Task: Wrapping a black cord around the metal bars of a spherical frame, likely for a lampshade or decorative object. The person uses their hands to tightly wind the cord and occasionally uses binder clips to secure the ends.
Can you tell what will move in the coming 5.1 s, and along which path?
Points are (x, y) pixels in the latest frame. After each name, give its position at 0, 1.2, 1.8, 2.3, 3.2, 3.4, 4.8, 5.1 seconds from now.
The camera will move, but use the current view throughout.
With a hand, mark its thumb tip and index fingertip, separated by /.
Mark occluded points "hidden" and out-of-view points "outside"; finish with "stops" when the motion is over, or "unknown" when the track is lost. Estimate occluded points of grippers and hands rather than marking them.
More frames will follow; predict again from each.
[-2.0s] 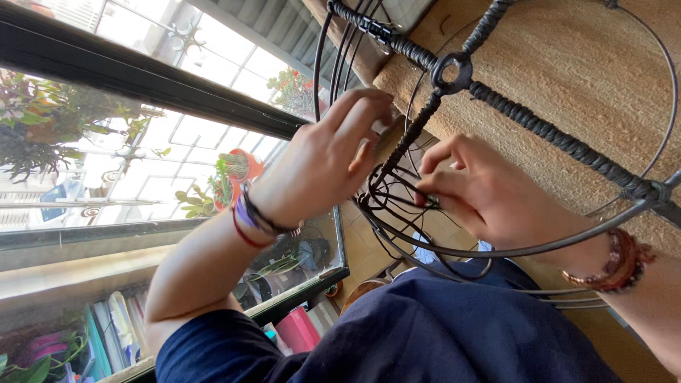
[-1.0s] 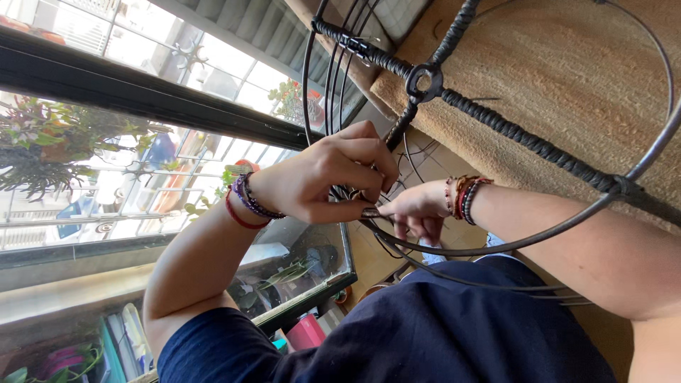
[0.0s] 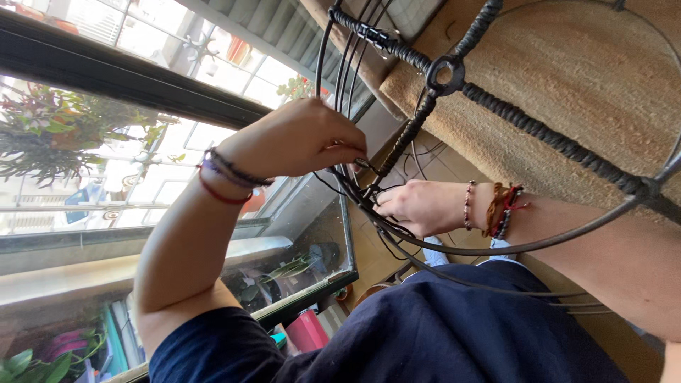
black cord: (364, 183) (407, 206) (370, 223) (358, 178) (380, 198) (394, 207) (348, 184) (364, 186)
left hand: (365, 154)/(363, 161) (381, 203)/(371, 186) (335, 229)/(336, 224) (325, 137)/(321, 150) (375, 178)/(378, 171) (357, 165)/(381, 150) (342, 153)/(331, 155) (373, 175)/(360, 163)
right hand: (399, 222)/(387, 220) (446, 240)/(440, 249) (430, 229)/(412, 240) (386, 196)/(361, 189) (405, 204)/(398, 198) (446, 244)/(435, 244) (375, 196)/(354, 186) (385, 186)/(373, 143)

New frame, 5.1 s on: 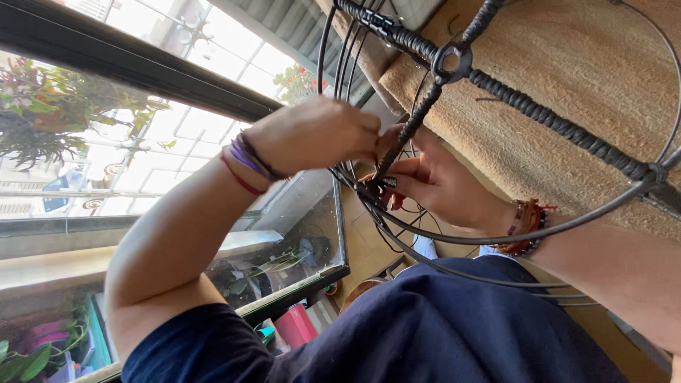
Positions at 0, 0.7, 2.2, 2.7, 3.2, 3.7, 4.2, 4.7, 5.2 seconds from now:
black cord: (367, 181) (404, 184) (357, 185) (368, 188) (364, 186) (365, 182) (353, 183) (348, 183) (347, 185)
black binder clip: (382, 24) (382, 24) (382, 24) (382, 24) (364, 41) (390, 126) (413, 175) (402, 170) (376, 169)
left hand: (377, 169)/(364, 157) (364, 181)/(378, 173) (360, 174)/(374, 160) (372, 173)/(365, 170) (373, 168)/(363, 166) (369, 163)/(359, 161) (338, 156)/(342, 166) stops
right hand: (389, 181)/(378, 137) (441, 213)/(424, 217) (380, 199)/(362, 180) (399, 168)/(384, 152) (368, 57)/(383, 18) (399, 132)/(396, 132) (424, 191)/(414, 173) (412, 182)/(402, 164) (390, 188)/(372, 165)

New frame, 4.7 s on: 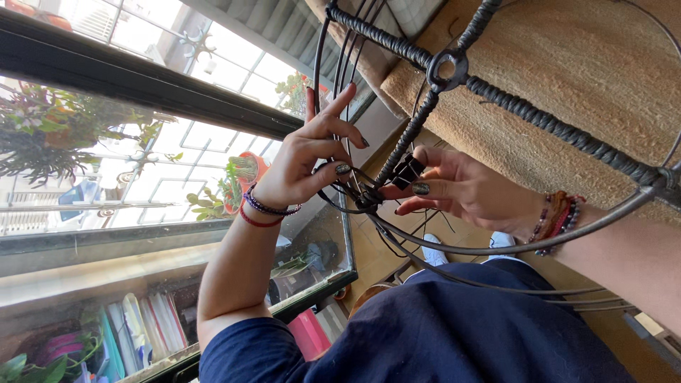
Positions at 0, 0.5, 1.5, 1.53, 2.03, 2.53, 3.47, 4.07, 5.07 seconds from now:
black cord: (353, 187) (353, 189) (353, 183) (351, 178) (386, 213) (392, 231) (359, 237) (382, 243) (376, 221)
black binder clip: (408, 171) (382, 172) (389, 165) (389, 164) (379, 176) stops
left hand: (340, 165)/(344, 175) (341, 165)/(347, 174) (346, 97)/(332, 102) (356, 98)/(340, 109) (404, 269)/(405, 232) (420, 260)/(411, 238) (215, 267)/(240, 255) (369, 265)/(366, 238) (305, 245)/(307, 243)
right hand: (418, 184)/(406, 166) (396, 190)/(377, 168) (398, 200)/(374, 167) (397, 202)/(374, 170) (419, 243)/(418, 236) (431, 245)/(420, 245) (444, 217)/(467, 228) (417, 223)/(429, 231) (456, 205)/(466, 209)

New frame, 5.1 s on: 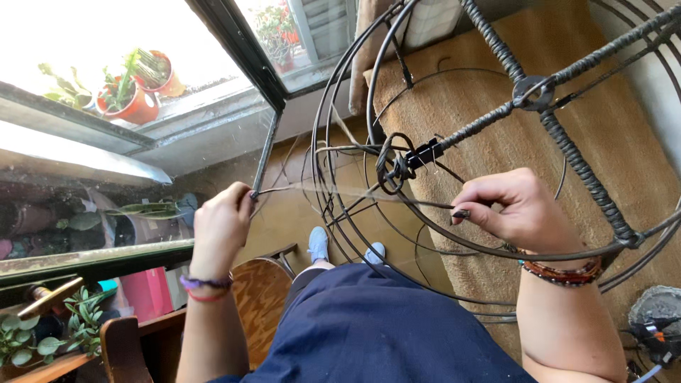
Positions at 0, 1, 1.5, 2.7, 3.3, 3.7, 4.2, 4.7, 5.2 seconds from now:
black cord: (356, 195) (328, 183) (352, 177) (335, 180) (349, 240) (360, 190) (348, 178) (373, 221) (373, 239)
left hand: (251, 188)/(252, 187) (212, 251)/(274, 180) (323, 191)/(324, 179) (406, 236)/(410, 215) (279, 233)/(317, 212) (331, 198)/(332, 189) (287, 165)/(298, 154) (330, 183)/(327, 163) (288, 196)/(302, 198)
right hand: (456, 210)/(453, 216) (454, 226)/(449, 221) (455, 229)/(452, 220) (439, 237)/(441, 226) (447, 238)/(447, 222) (466, 230)/(457, 211) (486, 222)/(466, 209) (534, 217)/(509, 196) (537, 195)/(523, 189)

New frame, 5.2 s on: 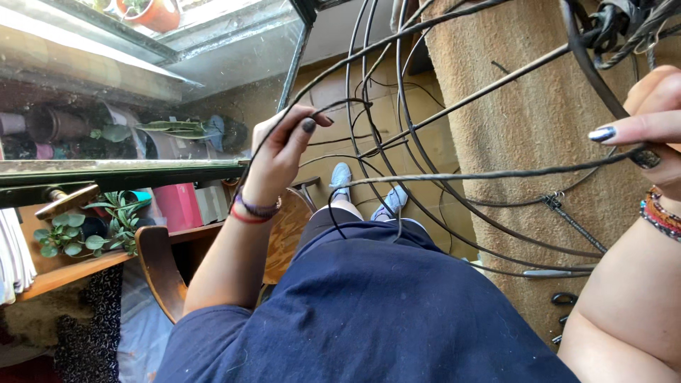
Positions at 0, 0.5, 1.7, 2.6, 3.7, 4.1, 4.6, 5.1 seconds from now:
black cord: (404, 178) (373, 138) (399, 101) (365, 165) (660, 144) (499, 207) (472, 160) (477, 148)
left hand: (311, 118)/(327, 122) (345, 140)/(360, 133) (360, 120)/(363, 114) (340, 160)/(338, 153) (580, 206)/(621, 170) (356, 188)/(371, 193) (384, 186)/(431, 119) (331, 124)/(355, 78)
right hand: (626, 142)/(607, 133) (606, 162)/outside (372, 162)/(379, 123) (396, 193)/(411, 170) (467, 247)/(455, 230) (613, 168)/(640, 149) (519, 204)/(522, 184) (568, 211)/(585, 192)

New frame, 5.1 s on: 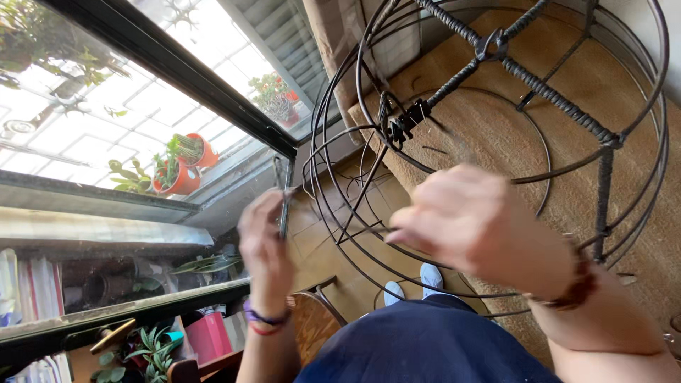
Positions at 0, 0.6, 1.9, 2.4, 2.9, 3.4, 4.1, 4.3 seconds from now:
black cord: (356, 218) (384, 237) (408, 195) (342, 213) (395, 111) (397, 120) (424, 148) (415, 176)
left hand: (271, 229)/(288, 197) (390, 270)/(371, 227) (292, 213)/(298, 220) (339, 213)/(357, 199) (366, 59)/(364, 59) (425, 119)/(431, 127) (356, 133)/(366, 135) (320, 130)/(345, 104)
right hand: (392, 239)/(408, 226) (394, 243)/(416, 232) (309, 296)/(320, 289) (301, 292)/(285, 278) (460, 157)/(450, 146) (449, 157)/(428, 139) (496, 164)/(504, 177) (525, 187)/(506, 187)

